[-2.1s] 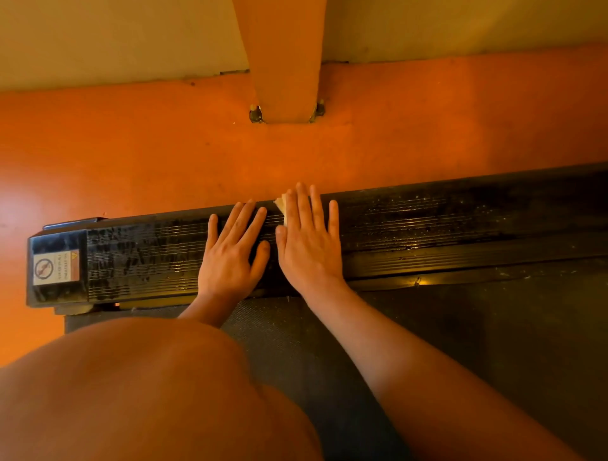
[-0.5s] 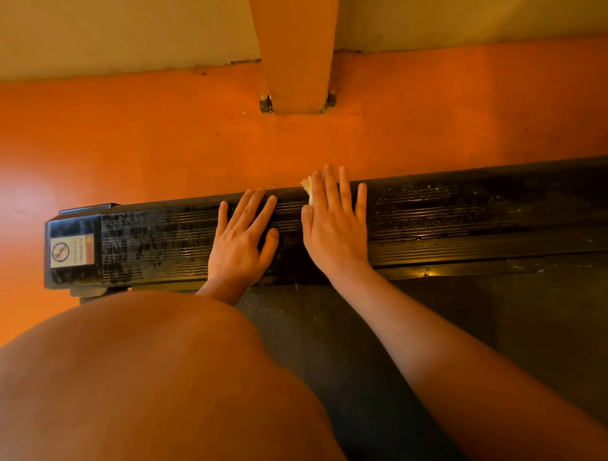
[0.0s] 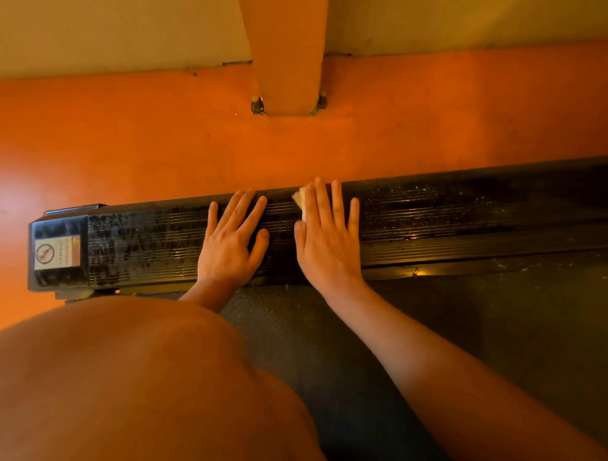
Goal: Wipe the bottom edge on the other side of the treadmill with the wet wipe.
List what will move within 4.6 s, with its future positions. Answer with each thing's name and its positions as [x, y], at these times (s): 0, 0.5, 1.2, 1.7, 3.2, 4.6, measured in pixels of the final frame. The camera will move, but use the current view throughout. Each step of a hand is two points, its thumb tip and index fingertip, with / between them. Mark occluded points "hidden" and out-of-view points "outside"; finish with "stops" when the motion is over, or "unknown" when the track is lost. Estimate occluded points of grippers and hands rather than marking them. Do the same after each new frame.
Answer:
folded white wet wipe: [301, 200] [302, 224] [308, 214] [314, 228] [332, 199] [354, 186]
right hand: [302, 221]/[315, 187] [302, 246]/[316, 208] [308, 235]/[324, 200] [317, 251]/[328, 214] [332, 220]/[349, 187] [351, 204]/[367, 174]

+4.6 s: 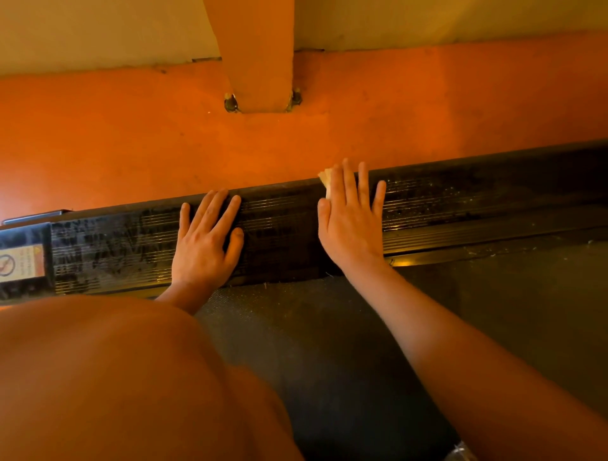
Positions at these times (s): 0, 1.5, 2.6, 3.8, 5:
folded white wet wipe: [328, 181] [351, 175] [342, 212] [352, 216] [385, 180]
left hand: [236, 226]/[232, 196] [302, 227]/[305, 192] stops
right hand: [325, 198]/[340, 168] [348, 187]/[357, 165] [343, 232]/[356, 195] [349, 239]/[361, 204] [385, 199]/[400, 168]

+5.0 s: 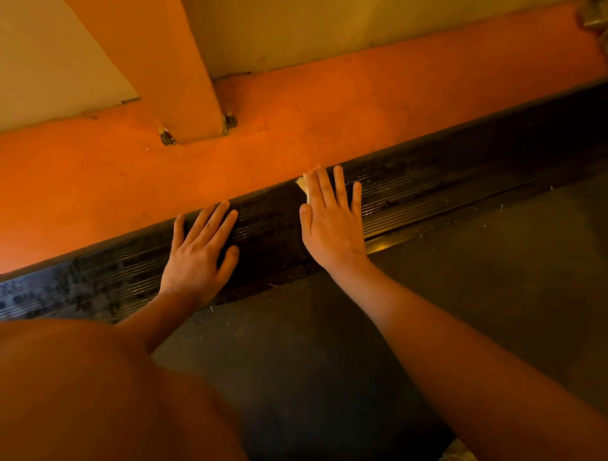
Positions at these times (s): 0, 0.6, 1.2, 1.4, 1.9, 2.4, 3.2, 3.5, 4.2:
folded white wet wipe: [305, 186] [309, 209] [312, 179] [323, 192] [327, 209] [331, 201] [342, 210] [341, 187] [351, 168]
left hand: [233, 245]/[229, 210] [234, 246]/[230, 211] [289, 234]/[290, 200] stops
right hand: [308, 204]/[317, 172] [311, 225]/[321, 192] [312, 197]/[320, 163] [325, 211]/[335, 177] [327, 227]/[338, 194] [335, 219]/[341, 185] [345, 228]/[353, 194] [345, 206]/[354, 172] [352, 183]/[360, 152]

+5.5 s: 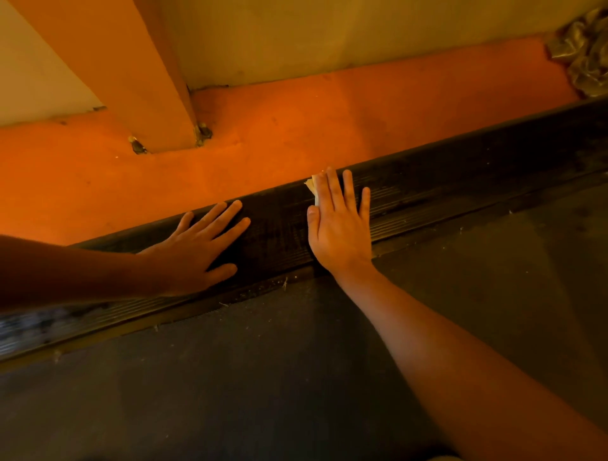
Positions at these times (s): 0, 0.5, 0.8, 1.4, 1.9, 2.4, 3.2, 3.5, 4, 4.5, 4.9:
folded white wet wipe: [313, 188] [316, 212] [321, 191] [334, 218] [337, 203] [340, 185] [354, 183] [360, 199] [360, 185] [360, 193] [357, 188]
left hand: [236, 265]/[246, 213] [268, 245]/[255, 207] [268, 247]/[256, 207] [268, 247]/[256, 208] [267, 246]/[254, 208] [267, 245]/[255, 208] [268, 245]/[255, 209] [268, 243]/[254, 207] [270, 243]/[255, 207] [269, 243]/[255, 207] [314, 225]/[308, 189]
right hand: [315, 204]/[324, 174] [318, 229]/[328, 198] [323, 212]/[332, 179] [333, 239]/[341, 204] [342, 220]/[344, 186] [340, 199]/[348, 168] [356, 198]/[362, 166] [362, 218]/[369, 186] [361, 201]/[368, 169] [360, 211]/[367, 178] [358, 206]/[365, 174]

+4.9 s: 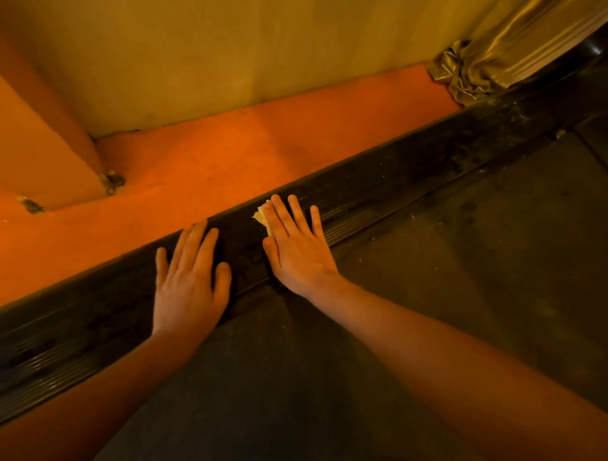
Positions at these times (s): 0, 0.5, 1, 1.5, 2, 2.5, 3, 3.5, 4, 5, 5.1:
folded white wet wipe: [263, 218] [286, 195] [288, 197] [294, 200] [293, 194] [310, 216] [309, 208] [313, 209] [313, 203] [322, 174] [329, 179]
left hand: [222, 262]/[210, 227] [260, 253]/[243, 218] [261, 251]/[244, 218] [261, 250]/[244, 217] [262, 250]/[244, 218] stops
right hand: [267, 235]/[269, 202] [290, 211]/[292, 181] [296, 213]/[296, 183] [303, 214]/[298, 185] [299, 211]/[299, 182] [319, 234]/[313, 202] [316, 224]/[312, 194] [320, 224]/[318, 193] [319, 220]/[320, 190] [309, 208]/[316, 175] [315, 215]/[322, 182]

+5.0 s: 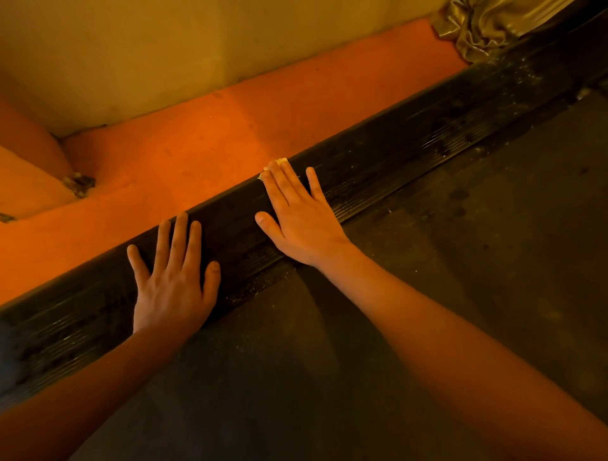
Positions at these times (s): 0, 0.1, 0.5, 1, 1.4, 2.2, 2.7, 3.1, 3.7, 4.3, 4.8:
folded white wet wipe: [275, 170] [283, 177] [298, 179] [297, 191] [305, 187] [302, 184] [321, 193] [331, 175] [335, 159] [342, 154] [345, 162]
left hand: [214, 262]/[192, 224] [214, 262]/[191, 222] [214, 260]/[191, 221] [213, 261]/[191, 223] [213, 261]/[190, 222] [214, 260]/[191, 222] [216, 260]/[192, 221] [216, 258]/[193, 219] [300, 225]/[287, 186] [298, 227]/[286, 190] [297, 229]/[285, 192]
right hand: [261, 212]/[271, 172] [267, 220]/[277, 180] [280, 220]/[290, 181] [277, 233]/[291, 192] [281, 229]/[296, 189] [290, 223]/[294, 188] [310, 234]/[314, 195] [315, 212]/[322, 175] [324, 194]/[326, 161] [329, 189]/[332, 155] [329, 194]/[334, 161]

